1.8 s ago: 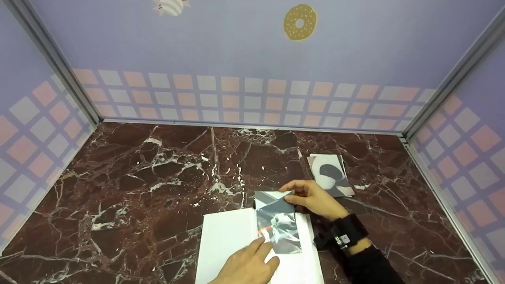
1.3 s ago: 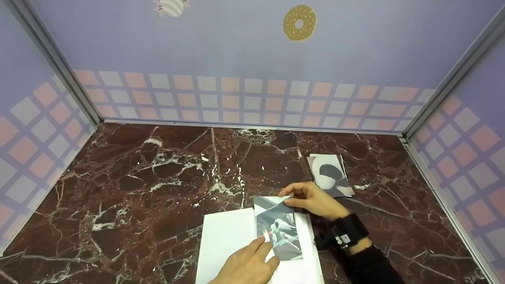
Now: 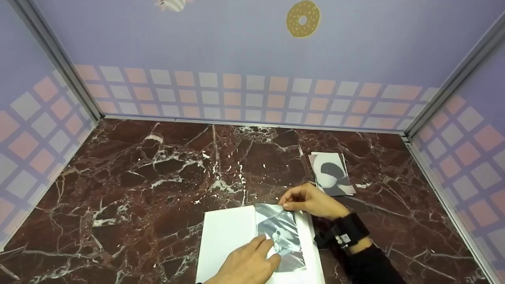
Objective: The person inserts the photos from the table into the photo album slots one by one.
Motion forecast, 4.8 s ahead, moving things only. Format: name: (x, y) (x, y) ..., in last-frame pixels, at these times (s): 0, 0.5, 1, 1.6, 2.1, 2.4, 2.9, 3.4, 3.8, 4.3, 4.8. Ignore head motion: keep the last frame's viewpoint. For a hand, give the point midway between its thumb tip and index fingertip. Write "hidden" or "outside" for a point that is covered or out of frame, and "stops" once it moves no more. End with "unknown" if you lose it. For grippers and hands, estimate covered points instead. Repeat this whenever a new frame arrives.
white photo album: (259, 247) (259, 247) (259, 247) (259, 247) (258, 246) (257, 247) (257, 247) (270, 243) stops
dark blue-gray photo: (280, 237) (279, 241) (279, 243) (279, 245) (279, 244) (277, 235) (276, 226) (288, 220) (290, 217) (262, 216) hidden
left hand: (277, 266) (277, 265) (273, 260) (276, 261) (273, 268) (274, 258) (275, 243) (290, 240) (285, 239) (247, 247) (220, 260)
right hand: (279, 204) (279, 208) (279, 209) (279, 209) (280, 201) (281, 196) (292, 186) (311, 173) (315, 171) stops

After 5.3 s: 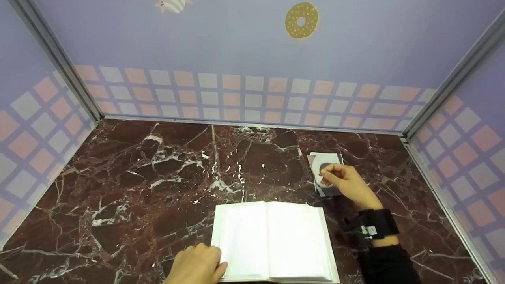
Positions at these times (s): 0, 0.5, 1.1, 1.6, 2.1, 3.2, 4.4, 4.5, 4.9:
white photo album: (271, 241) (271, 241) (272, 241) (277, 245) (284, 249) stops
gray and white abstract photo: (329, 172) (329, 172) (329, 172) (329, 174) (329, 174) (330, 169) (285, 173) (280, 176) (274, 173)
left hand: (218, 263) (246, 245) (276, 257) (283, 266) (292, 269) (285, 258) (276, 251) stops
right hand: (317, 172) (329, 170) (334, 173) (334, 173) (339, 172) (341, 167) (299, 174) (295, 176) (284, 183)

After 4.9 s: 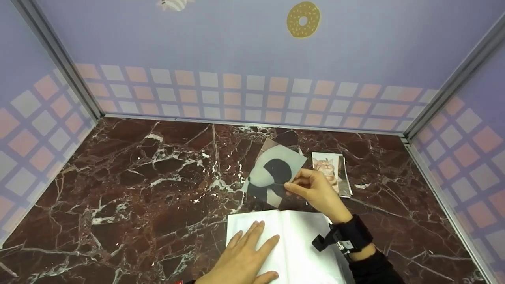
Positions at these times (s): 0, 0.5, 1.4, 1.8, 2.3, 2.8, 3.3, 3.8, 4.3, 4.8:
gray and white abstract photo: (275, 173) (268, 178) (268, 178) (265, 179) (263, 181) (266, 180) (266, 183) (265, 187) (263, 189) (261, 190)
right hand: (284, 183) (278, 188) (277, 189) (274, 190) (271, 193) (275, 193) (278, 193) (277, 197) stops

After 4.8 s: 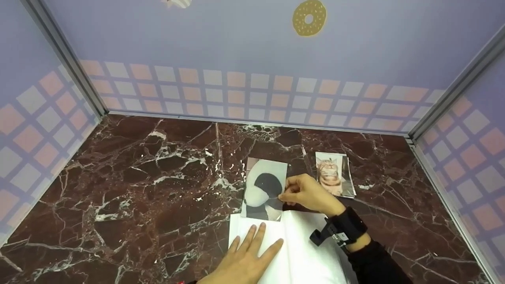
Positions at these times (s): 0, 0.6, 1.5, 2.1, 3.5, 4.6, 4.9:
gray and white abstract photo: (264, 189) (261, 194) (260, 203) (259, 205) (260, 215) (259, 222) (259, 224)
right hand: (278, 196) (274, 196) (273, 201) (268, 182) (268, 190) (267, 195) (267, 196)

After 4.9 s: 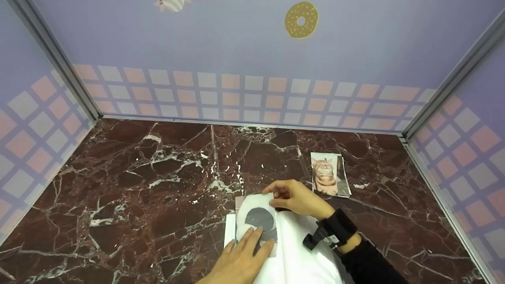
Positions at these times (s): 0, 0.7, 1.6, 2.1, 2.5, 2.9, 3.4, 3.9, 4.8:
gray and white abstract photo: (256, 225) (257, 227) (255, 246) (251, 247) stops
left hand: (271, 259) (272, 268) (266, 260) (267, 267) (272, 266) (299, 266) (308, 266) stops
right hand: (263, 197) (265, 196) (262, 209) (259, 211) (272, 195) (309, 173) (331, 169) (331, 172) (341, 169)

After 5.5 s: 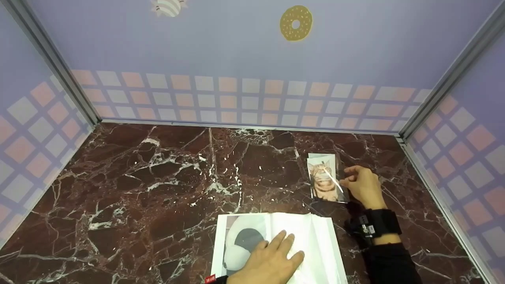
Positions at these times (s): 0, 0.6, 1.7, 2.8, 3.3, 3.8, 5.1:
orange cat photo: (327, 177) (327, 178) (329, 165) (296, 177) (291, 181) (292, 181) (300, 186)
right hand: (340, 173) (339, 176) (341, 169) (309, 182) (304, 186) (304, 186) (315, 191)

